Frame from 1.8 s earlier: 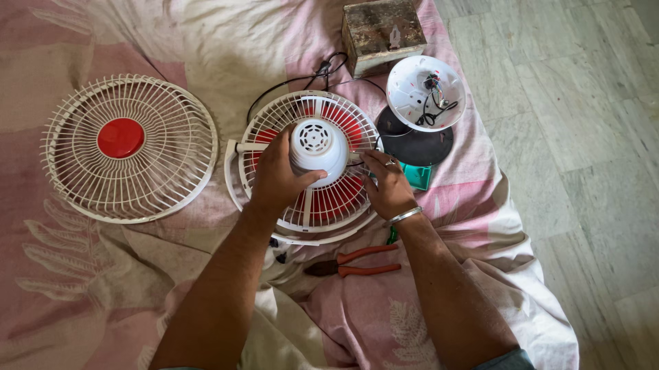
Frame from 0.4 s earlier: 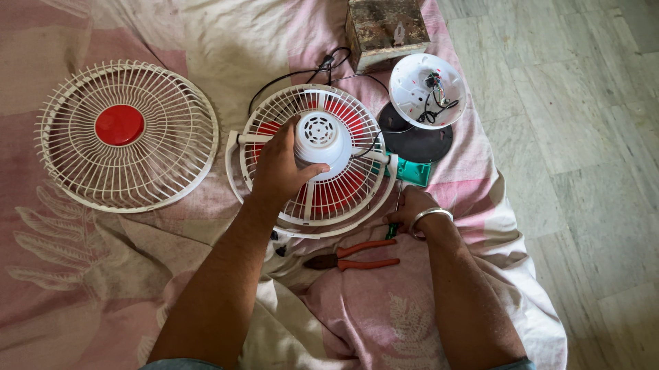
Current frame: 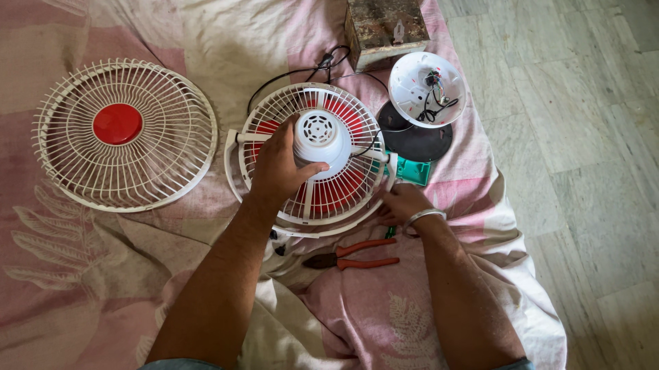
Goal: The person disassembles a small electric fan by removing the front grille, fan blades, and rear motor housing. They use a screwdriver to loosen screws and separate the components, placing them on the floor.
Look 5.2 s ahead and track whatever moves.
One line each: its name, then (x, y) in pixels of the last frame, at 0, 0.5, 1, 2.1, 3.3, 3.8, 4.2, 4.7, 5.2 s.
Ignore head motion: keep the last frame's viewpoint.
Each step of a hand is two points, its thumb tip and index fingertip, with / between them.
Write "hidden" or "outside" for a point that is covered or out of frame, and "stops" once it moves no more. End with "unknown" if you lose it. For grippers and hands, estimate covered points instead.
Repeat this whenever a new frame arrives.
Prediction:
white fan body with red blades and motor housing: (314, 157) (314, 148) (315, 143) stops
teal plastic piece: (412, 171) (410, 168) (400, 171) (406, 174) (405, 174) (404, 174) (406, 174) (395, 171) (412, 181)
left hand: (329, 168)/(302, 116) (310, 166)/(279, 106) (257, 159)/(247, 131) (253, 226)/(250, 220) (243, 230)/(236, 212) (234, 231)/(241, 220) (242, 227)/(241, 208) (273, 210)/(268, 204) (285, 184)/(288, 180)
right hand: (379, 189)/(384, 203) (387, 176)/(384, 184) (383, 175)/(388, 166) (377, 173)/(394, 160) (375, 173)/(394, 161) (373, 173)/(393, 160) (374, 174)/(393, 160) (380, 165)/(403, 145) (373, 186)/(395, 157)

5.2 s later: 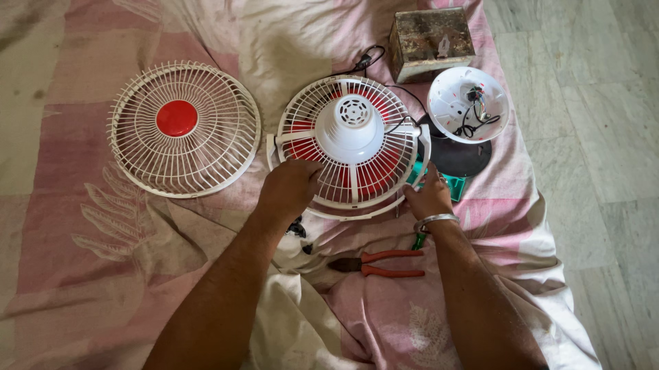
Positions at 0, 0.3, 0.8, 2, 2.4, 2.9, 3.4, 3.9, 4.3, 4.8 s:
white fan body with red blades and motor housing: (348, 141) (347, 145) (345, 151) stops
green-handled screwdriver: (420, 236) (420, 236) (420, 236) (420, 236) (420, 236) (420, 236) (423, 230) (424, 233) (454, 205) (414, 154)
left hand: (317, 177)/(321, 173) (324, 167)/(324, 163) (328, 159)/(329, 149) (343, 123)/(353, 118) (341, 119)/(341, 120) (350, 120)/(350, 118) (353, 124)/(352, 117) (357, 131)/(350, 115) (369, 158)/(333, 99) (367, 154)/(347, 118)
right hand: (404, 187)/(429, 161) (401, 192)/(427, 169) (394, 180)/(415, 162) (390, 175)/(405, 154) (395, 172)/(412, 155) (410, 220)/(428, 222) (418, 230)/(425, 216) (418, 234)/(425, 220) (438, 205)/(453, 191) (411, 167)/(424, 157)

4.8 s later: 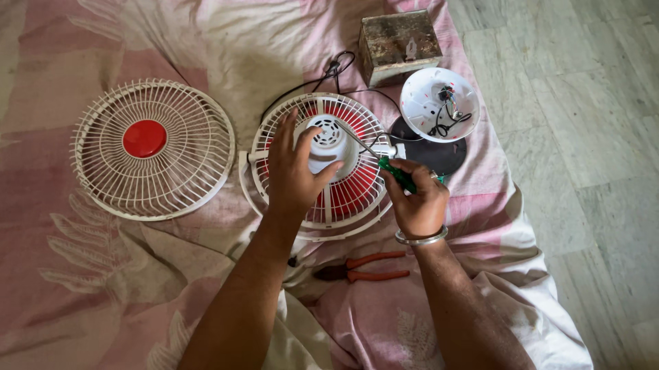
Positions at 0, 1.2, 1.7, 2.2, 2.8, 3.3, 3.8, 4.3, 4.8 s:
green-handled screwdriver: (383, 162) (341, 130) (347, 132) (344, 133) (333, 133) (318, 108) (314, 115) (285, 138) (285, 123)
right hand: (384, 174)/(395, 163) (365, 139)/(383, 122) (367, 140)/(383, 123) (367, 141)/(384, 124) (360, 135)/(378, 117) (351, 97)/(370, 54) (352, 98)/(367, 81) (342, 131)/(343, 114) (334, 113)/(336, 92)

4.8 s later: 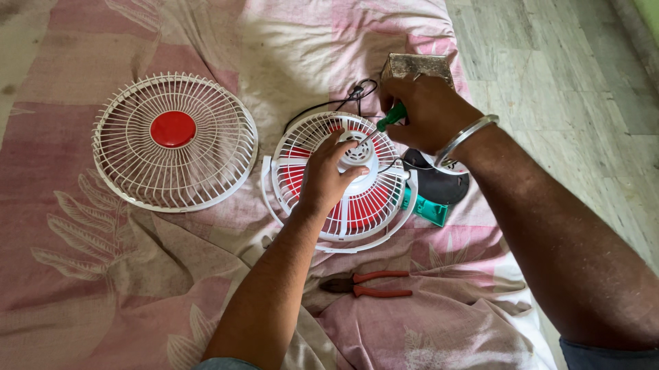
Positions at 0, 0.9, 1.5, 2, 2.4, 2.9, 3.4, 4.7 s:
green-handled screwdriver: (381, 126) (370, 130) (374, 123) (384, 124) (388, 121) (387, 119) (378, 118) (362, 128)
left hand: (368, 173)/(355, 143) (367, 173)/(355, 141) (369, 171)/(349, 128) (372, 168)/(350, 127) (376, 166)/(351, 125) (378, 167)/(351, 125) (373, 166)/(353, 132) (373, 132)/(371, 116)
right hand: (383, 128)/(388, 110) (364, 128)/(384, 112) (369, 128)/(385, 105) (383, 114)/(400, 105) (387, 109)/(406, 101) (382, 109)/(403, 96) (370, 103)/(389, 89) (353, 111)/(383, 119)

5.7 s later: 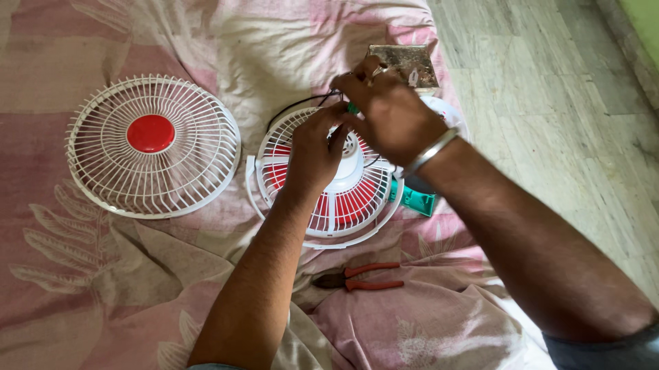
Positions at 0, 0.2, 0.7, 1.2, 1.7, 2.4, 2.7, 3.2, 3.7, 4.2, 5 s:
green-handled screwdriver: (352, 109) (352, 115) (366, 119) (357, 114) (340, 121) (362, 115) (372, 119) (356, 117) (353, 115) (364, 124) (344, 125)
left hand: (351, 126)/(350, 112) (353, 125)/(350, 103) (351, 165)/(327, 119) (351, 166)/(328, 119) (357, 125)/(345, 104) (355, 154)/(329, 100) (351, 171)/(327, 117) stops
right hand: (342, 111)/(343, 87) (358, 107)/(356, 88) (365, 98)/(385, 82) (351, 86)/(378, 86) (324, 91)/(371, 111) (362, 95)/(384, 86) (369, 91)/(402, 105) (362, 116)/(358, 105) (355, 115)/(359, 102) (357, 112)/(378, 95) (338, 112)/(349, 92)

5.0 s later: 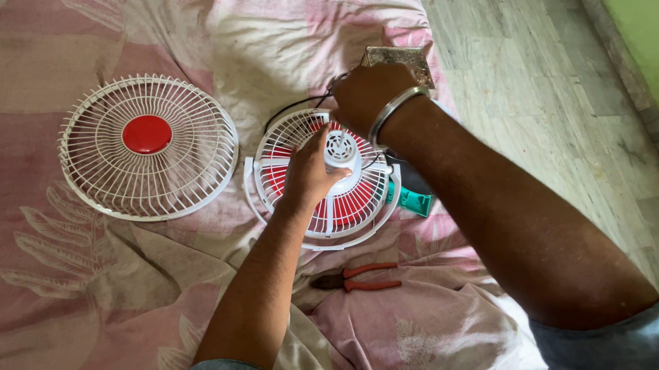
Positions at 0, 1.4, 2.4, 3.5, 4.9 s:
green-handled screwdriver: (344, 128) (366, 130) (361, 134) (353, 131) (360, 131)
right hand: (338, 115)/(348, 95) (372, 133)/(365, 117) (354, 146)/(356, 123) (359, 141)/(376, 130) (363, 125)/(354, 121)

